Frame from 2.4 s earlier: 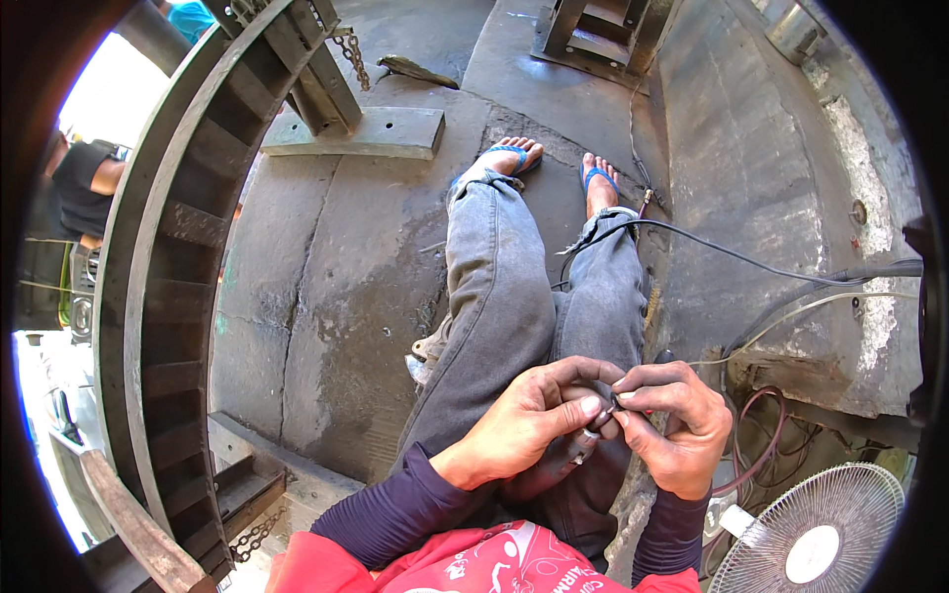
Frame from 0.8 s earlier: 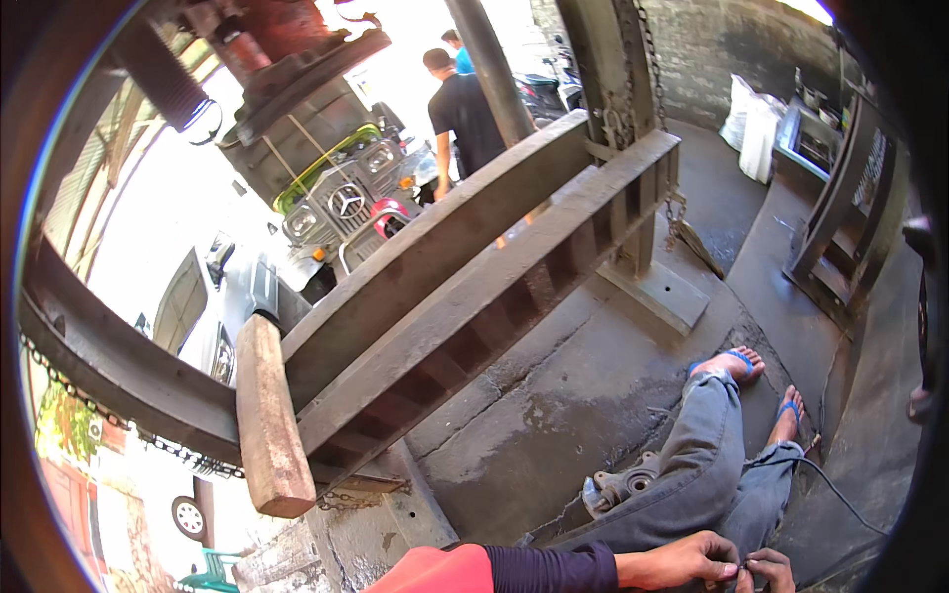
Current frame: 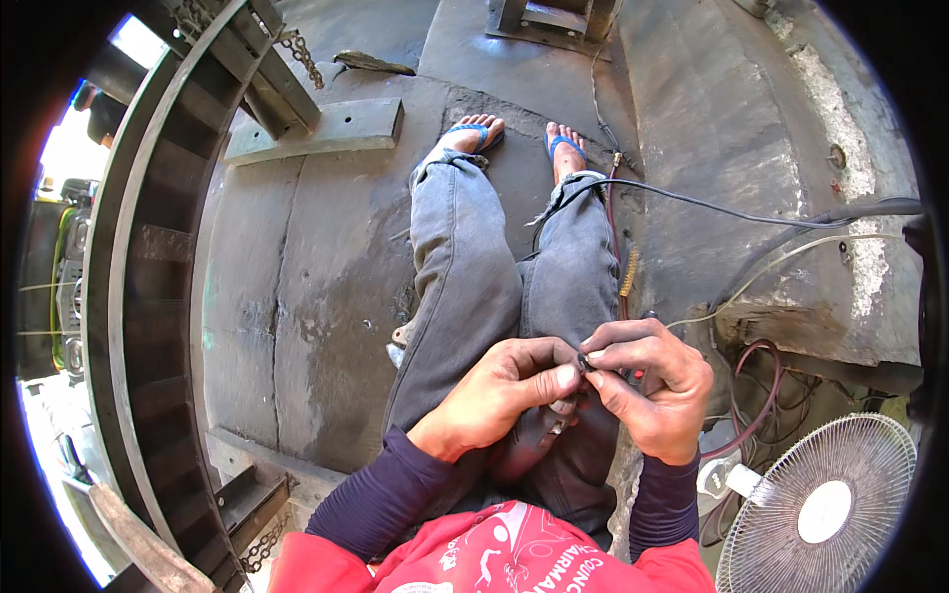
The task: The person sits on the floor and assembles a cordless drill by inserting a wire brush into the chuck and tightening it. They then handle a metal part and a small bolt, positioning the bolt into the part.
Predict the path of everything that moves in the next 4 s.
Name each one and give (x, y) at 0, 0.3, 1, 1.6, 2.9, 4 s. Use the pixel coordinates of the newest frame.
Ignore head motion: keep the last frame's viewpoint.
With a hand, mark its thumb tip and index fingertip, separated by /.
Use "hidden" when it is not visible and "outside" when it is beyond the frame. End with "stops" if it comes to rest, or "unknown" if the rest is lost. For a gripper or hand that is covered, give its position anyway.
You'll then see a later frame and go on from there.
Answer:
left hand: (568, 371)/(593, 364) (570, 371)/(597, 368) (568, 359)/(593, 378) (577, 362)/(595, 389) (578, 369)/(591, 382) (574, 361)/(593, 377)
right hand: (593, 376)/(602, 361) (597, 375)/(604, 361) (599, 376)/(606, 359) (601, 377)/(608, 360) (548, 449)/(556, 437) (549, 446)/(557, 436)

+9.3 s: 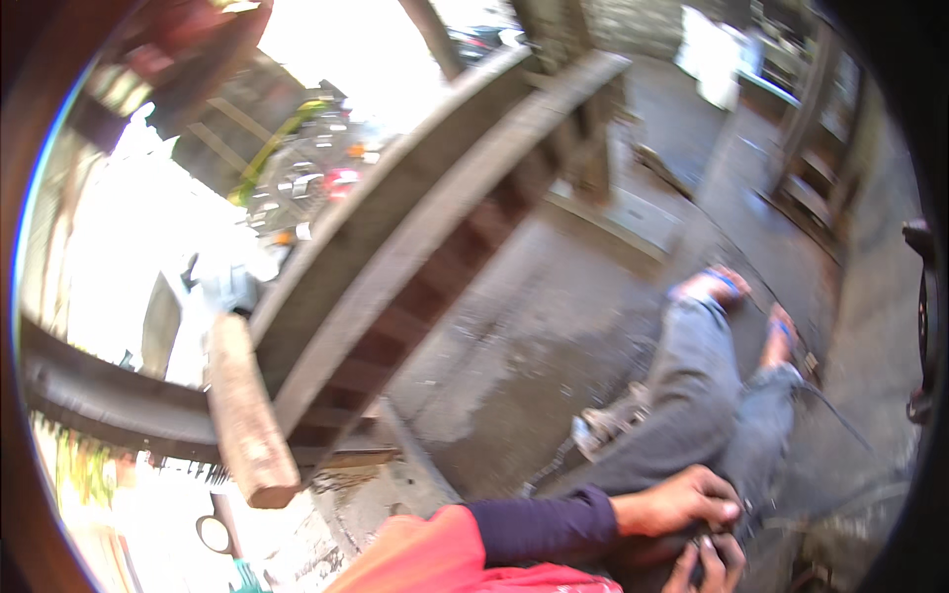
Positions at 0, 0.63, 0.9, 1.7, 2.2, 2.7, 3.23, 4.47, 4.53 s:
brown and grey rotary tool: (660, 551) hidden hidden (692, 513) (731, 500) (785, 445) (738, 419) (639, 438) (637, 440)
left hand: (734, 513)/(729, 524) (742, 501)/(738, 508) (741, 501)/(743, 495) (739, 432)/(745, 404) (667, 391)/(674, 377) (638, 362)/(638, 357) (630, 342)/(631, 343) (634, 238)/(626, 234) (629, 237)/(621, 236)
right hand: (694, 546)/(706, 542) (705, 532)/(714, 526) (719, 522)/(728, 518) (680, 528)/(696, 485) (767, 475)/(742, 468) (821, 390)/(785, 405) (727, 424)/(742, 416) (654, 439)/(658, 437) (651, 440)/(655, 437)

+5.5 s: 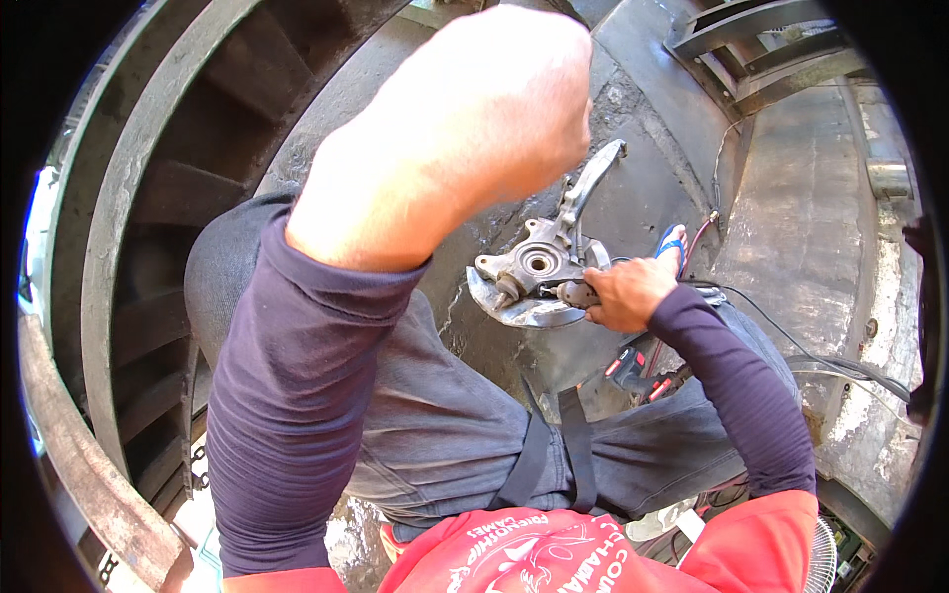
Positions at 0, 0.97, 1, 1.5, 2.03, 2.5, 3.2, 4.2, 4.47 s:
brown and grey rotary tool: (584, 295) (589, 305) (587, 306) (633, 317) (615, 294) (607, 291) (609, 294) (602, 322) (593, 303)
left hand: (579, 103)/(555, 83) (573, 259)/(559, 243) (573, 265)/(563, 246) (605, 323)/(623, 259) (589, 307)/(588, 267) (583, 302)/(580, 266) (590, 303)/(585, 268) (585, 320)/(590, 284) (575, 315)/(577, 278)
right hand: (590, 317)/(601, 287) (589, 323)/(614, 301) (594, 324)/(614, 301) (642, 331)/(640, 306) (629, 313)/(621, 285) (620, 305)/(614, 282) (624, 305)/(619, 285) (609, 340)/(613, 308) (603, 322)/(613, 302)

